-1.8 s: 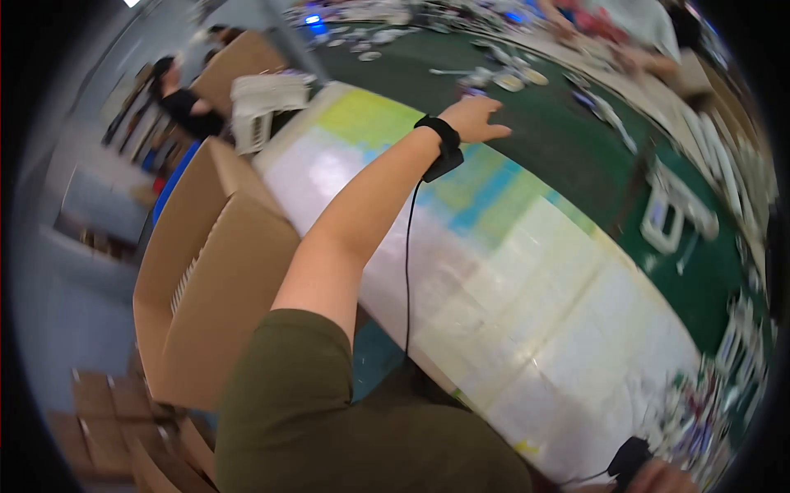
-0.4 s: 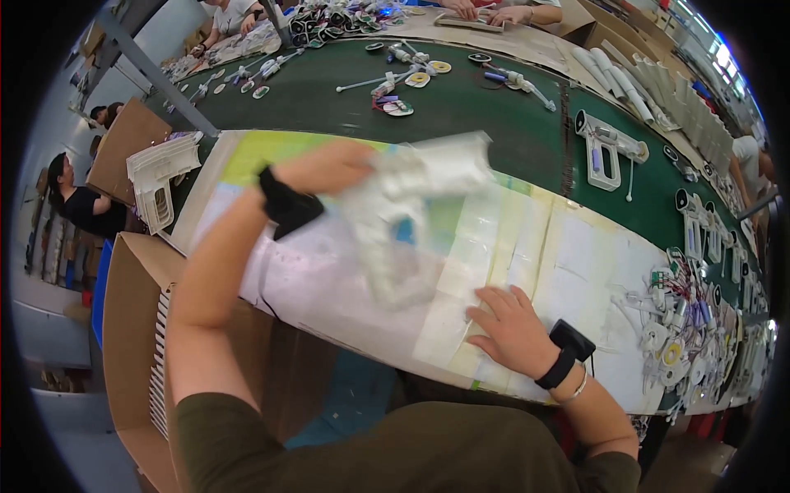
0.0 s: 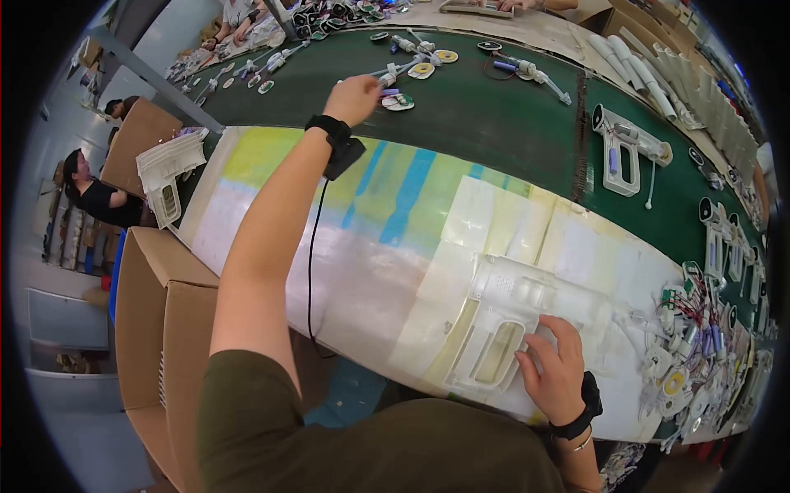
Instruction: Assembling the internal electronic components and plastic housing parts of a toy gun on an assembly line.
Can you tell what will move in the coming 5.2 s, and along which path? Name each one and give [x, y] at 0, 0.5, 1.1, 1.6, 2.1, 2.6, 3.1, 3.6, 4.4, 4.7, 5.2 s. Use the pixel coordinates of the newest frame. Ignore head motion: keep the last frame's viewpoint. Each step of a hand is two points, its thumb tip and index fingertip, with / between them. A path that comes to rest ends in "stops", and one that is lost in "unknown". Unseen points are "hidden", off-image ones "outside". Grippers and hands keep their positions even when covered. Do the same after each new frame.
white toy gun housing half: [512, 314] [504, 318] [504, 318] [504, 318] [504, 318] [504, 318] [479, 308] [451, 296] [438, 292] [435, 293] [454, 294]
wired motor, board and battery assembly: [390, 86] [389, 81] [576, 203] [610, 358] [627, 343] [577, 384] [490, 293] [459, 285] [448, 271] [446, 271] [465, 276]
left hand: [381, 92]/[380, 86] [390, 126]/[388, 104] [586, 40]/outside [701, 274]/[665, 260] [730, 297]/[705, 264] [520, 327]/[549, 268] [444, 297]/[444, 277] [420, 272]/[415, 259] [415, 258]/[417, 229] [415, 265]/[420, 229] [427, 332]/[430, 330]
right hand: [521, 356]/[531, 340] [521, 359]/[531, 343] [550, 348]/[595, 319] [606, 348]/[594, 313] [637, 307]/[616, 250] [581, 420]/[580, 389] [512, 295]/[512, 280] [477, 298]/[491, 285] [464, 306]/[476, 287] [466, 308]/[478, 286] [482, 302]/[487, 277]

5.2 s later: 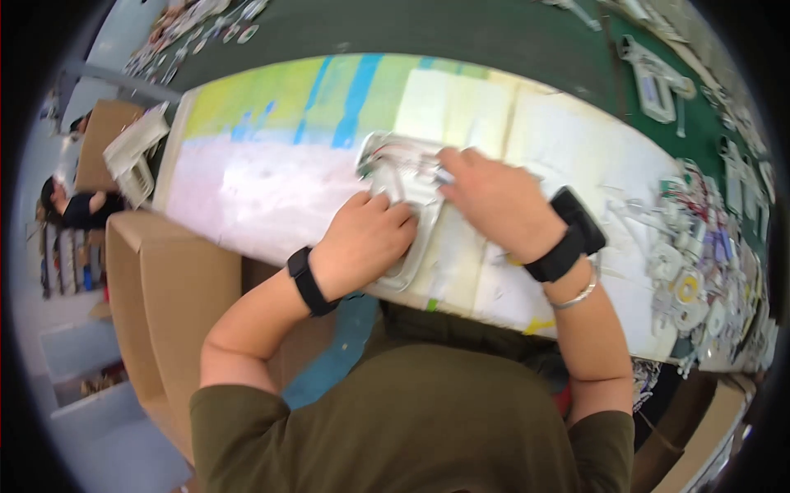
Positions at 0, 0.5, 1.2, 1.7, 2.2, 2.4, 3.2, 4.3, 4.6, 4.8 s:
white toy gun housing half: [417, 191] [405, 206] stops
wired motor, board and battery assembly: [422, 166] [411, 157] [369, 186] [377, 158] [379, 159] [378, 159] [478, 161] [486, 168] [507, 191] [527, 191]
left hand: [395, 237]/[398, 235] [350, 193]/[354, 178] [359, 234]/[361, 191] [363, 235]/[373, 208] [360, 229]/[372, 207] [361, 225]/[377, 197] [410, 184]/[438, 150] [509, 144]/[511, 150] [517, 167]/[526, 166] [515, 205]/[525, 197]
right hand: [447, 192]/[448, 165] [368, 201]/[376, 186] [388, 195]/[391, 190] [402, 172]/[404, 176] [409, 173]/[408, 177] [408, 171]/[407, 176] [557, 243]/[571, 218] [512, 260]/[545, 224] [516, 265]/[538, 232] [539, 231]/[568, 191]

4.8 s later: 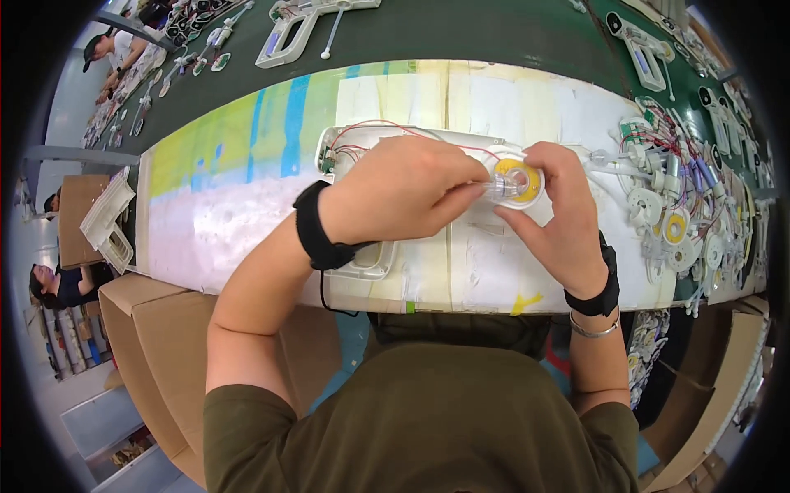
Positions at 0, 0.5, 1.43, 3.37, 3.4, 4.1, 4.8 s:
white toy gun housing half: [395, 173] [395, 173] [411, 195] [412, 192] [412, 192] [412, 192] [252, 63]
wired motor, board and battery assembly: [481, 173] [489, 146] [423, 163] [429, 148] [430, 147] [417, 160] [245, 50]
left hand: [471, 191]/[480, 179] [486, 164]/[486, 151] [388, 202]/[373, 139] [388, 171]/[387, 155] [390, 171]/[388, 158] [419, 289]/[395, 203] [249, 125]/[207, 98]
right hand: [505, 210]/[526, 163] [502, 163]/[515, 124] [512, 152]/[532, 156] [450, 168]/[434, 144] [450, 165]/[437, 140] [489, 184]/[486, 166] [494, 189]/[494, 178]

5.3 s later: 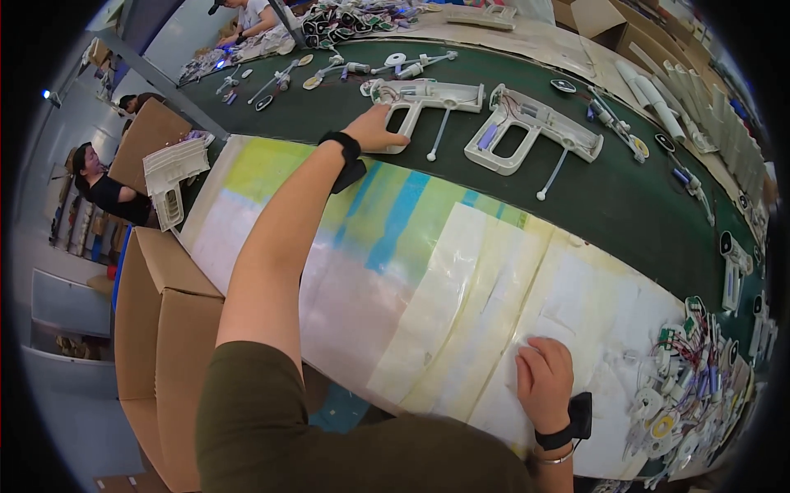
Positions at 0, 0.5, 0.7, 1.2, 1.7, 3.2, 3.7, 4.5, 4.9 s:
wired motor, board and battery assembly: [411, 91] [431, 88] stops
wired motor, board and battery assembly: [411, 67] [411, 67] [414, 61] [409, 8] [462, 368] [327, 282] [365, 312] [423, 334] [508, 369]
left hand: [406, 140]/[389, 106] [415, 77]/[417, 67] [403, 61]/[394, 62] outside [497, 326]/[513, 321] [246, 249]/[317, 291] [289, 310]/[352, 298] [357, 204]/[378, 272] [398, 359]/[433, 320]
right hand: [521, 360]/[524, 353] [512, 376]/[518, 365] [506, 374]/[512, 362] [503, 371]/[510, 360] [520, 357]/[522, 311] [444, 270]/[438, 232] [444, 295]/[431, 265] [493, 299]/[463, 294] [606, 367]/[581, 349]

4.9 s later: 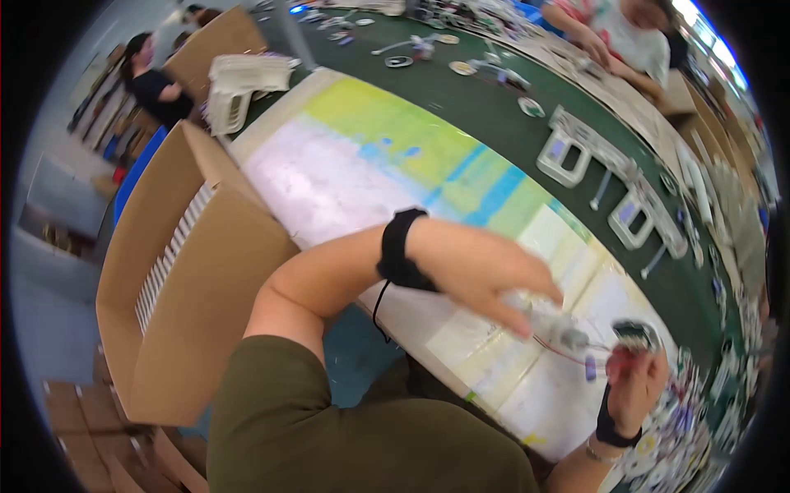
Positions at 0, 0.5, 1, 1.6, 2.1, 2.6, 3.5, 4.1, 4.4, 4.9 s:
wired motor, board and battery assembly: [574, 338] [599, 341] [599, 341] [599, 341] [599, 341] [599, 341] [685, 358] [650, 349] [565, 314] [523, 265]
white toy gun housing half: [243, 81] [243, 81] [244, 70] [244, 74] [429, 128] [482, 249] stops
left hand: [527, 312]/[548, 287] [302, 64]/[288, 68] [239, 70]/[232, 60] [235, 86]/[233, 84] [388, 104]/[392, 99] [588, 249]/[608, 236] [684, 317]/[721, 303] [645, 295]/[699, 280] [519, 255]/[555, 214] [465, 250]/[475, 215]
right hand: [644, 343]/[627, 331] [672, 344]/[681, 335] [435, 342]/[425, 278] [419, 339]/[403, 270] [424, 360]/[427, 324] [616, 380]/[628, 374] [630, 353]/[663, 338] [613, 354]/[618, 332] [554, 346]/[563, 327] [522, 293]/[522, 267]

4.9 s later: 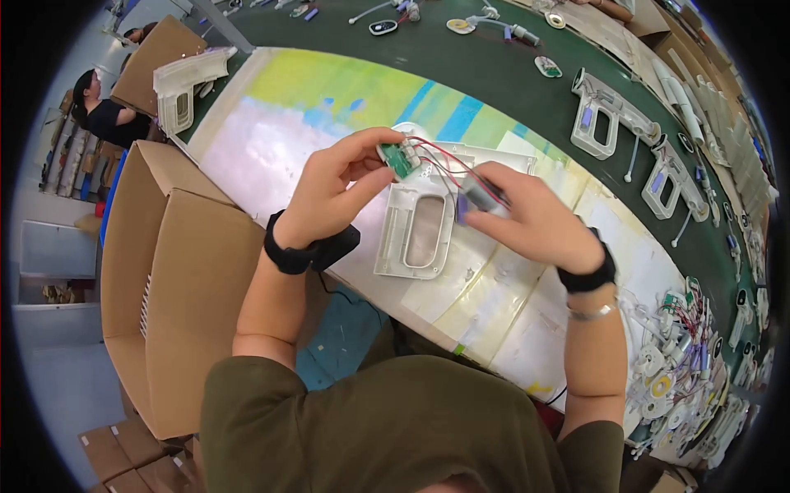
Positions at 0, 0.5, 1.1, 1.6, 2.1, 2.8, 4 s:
wired motor, board and battery assembly: [469, 185] [416, 154] [456, 191] [456, 184] [455, 185] [446, 185] [416, 190]
white toy gun housing half: [432, 195] [419, 188] [439, 218] [439, 211] [433, 210] [436, 216] [443, 230]
left hand: [390, 176]/[397, 136] [362, 162]/[367, 128] [416, 174]/[425, 142] [414, 176]/[427, 140] [414, 176]/[428, 144] [407, 178]/[415, 145] [408, 216]/[421, 188]
right hand: [475, 220]/[471, 190] [436, 173]/[450, 155] [468, 208]/[488, 197] [478, 202]/[487, 194] [464, 206]/[486, 196] [470, 202]/[489, 196] [438, 189]/[433, 180]

